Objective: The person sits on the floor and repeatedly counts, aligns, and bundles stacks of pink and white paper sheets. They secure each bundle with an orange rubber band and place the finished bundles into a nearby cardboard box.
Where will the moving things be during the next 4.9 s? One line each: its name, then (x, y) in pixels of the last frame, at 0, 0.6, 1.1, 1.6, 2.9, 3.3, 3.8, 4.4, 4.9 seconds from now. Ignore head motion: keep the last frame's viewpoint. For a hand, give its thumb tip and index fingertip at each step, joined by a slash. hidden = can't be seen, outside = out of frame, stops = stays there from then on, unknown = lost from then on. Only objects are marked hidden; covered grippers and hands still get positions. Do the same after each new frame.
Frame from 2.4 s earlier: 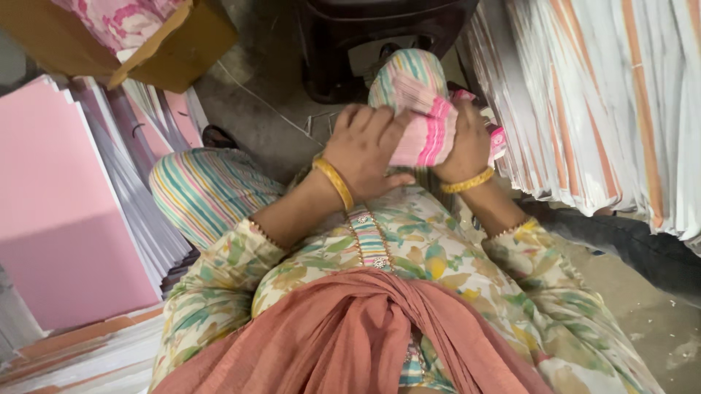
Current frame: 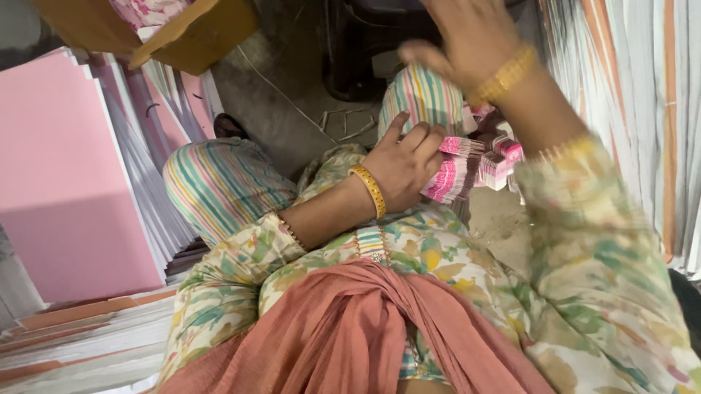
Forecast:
stack of flat pink and white paper cartons: (451, 170) (442, 167) (428, 156) (441, 152) (444, 148) (444, 148) (444, 147) (446, 144) (449, 142)
left hand: (422, 183)/(436, 153) (418, 184)/(432, 150) (403, 195)/(415, 147) (376, 184)/(397, 168) (377, 191)/(395, 182) (379, 191)/(401, 172) (377, 191)/(398, 177) (380, 192)/(405, 163) (378, 197)/(404, 166)
right hand: (416, 59)/outside (428, 168)/(467, 132) (418, 169)/(466, 135) (422, 169)/(466, 134) (428, 170)/(471, 130) (429, 169)/(479, 131) (432, 168)/(483, 131) stops

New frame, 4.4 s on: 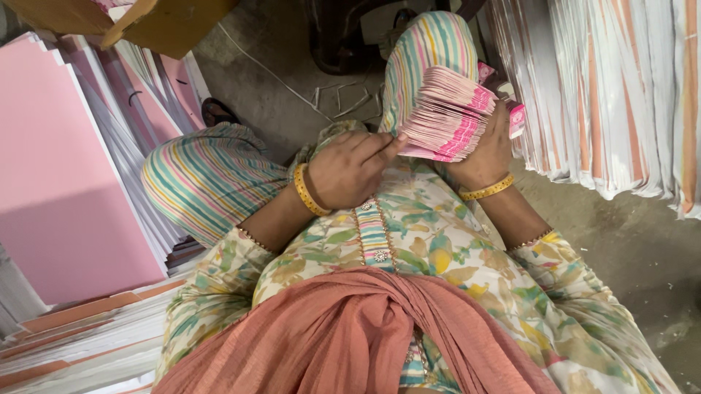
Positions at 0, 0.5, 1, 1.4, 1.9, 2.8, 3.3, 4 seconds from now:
left hand: (378, 171)/(403, 137) (376, 177)/(402, 140) (379, 174)/(405, 140) (378, 167)/(403, 139) (376, 169)/(396, 143) (374, 170)/(396, 136) (373, 178)/(394, 148) (378, 168)/(402, 129)
right hand: (430, 143)/(489, 95) (430, 144)/(488, 94) (428, 147)/(488, 94) (429, 144)/(486, 93) (430, 139)/(490, 90) (428, 138)/(488, 87) (418, 136)/(441, 91) (423, 136)/(452, 91)

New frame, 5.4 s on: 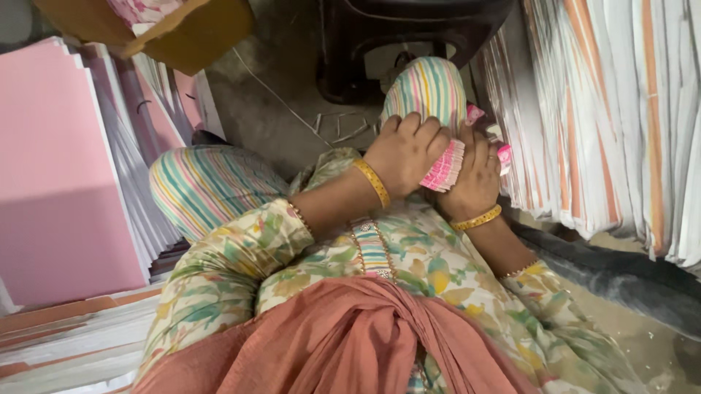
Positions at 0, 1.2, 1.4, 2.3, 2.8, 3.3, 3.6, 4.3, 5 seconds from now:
stack of flat pink and white paper cartons: (441, 164) (403, 165) (396, 170) outside outside outside outside outside outside
left hand: (425, 163)/(440, 133) (403, 178)/(398, 132) (395, 180)/(387, 148) outside outside outside outside outside outside
right hand: (429, 162)/(461, 130) (416, 168)/(432, 113) (413, 172)/(426, 117) (444, 124)/(456, 96) (441, 119)/(449, 94) stops

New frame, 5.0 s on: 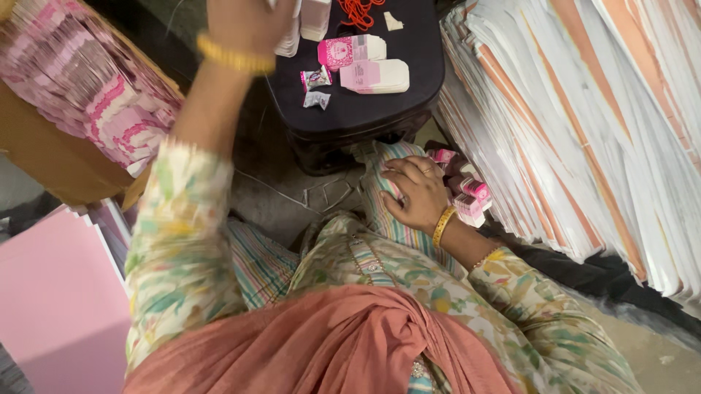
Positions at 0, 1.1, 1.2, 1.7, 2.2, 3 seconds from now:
small pink and silver candy packet: (315, 78) (352, 237) (354, 245) (356, 245) (344, 247) (379, 246)
small silver wrapper: (317, 100) (359, 227) (361, 234) (362, 248) (380, 246) (406, 247)
left hand: (305, 23)/(306, 11) (357, 247)/(357, 231) (357, 256)/(358, 240) (358, 279)/(366, 268) (344, 254)/(334, 227) (357, 260)/(352, 240)
right hand: (384, 194)/(384, 175) (374, 215)/(368, 190) (376, 205)/(348, 212) (366, 216)/(346, 231) (367, 232)/(362, 234) (386, 248)/(389, 242)

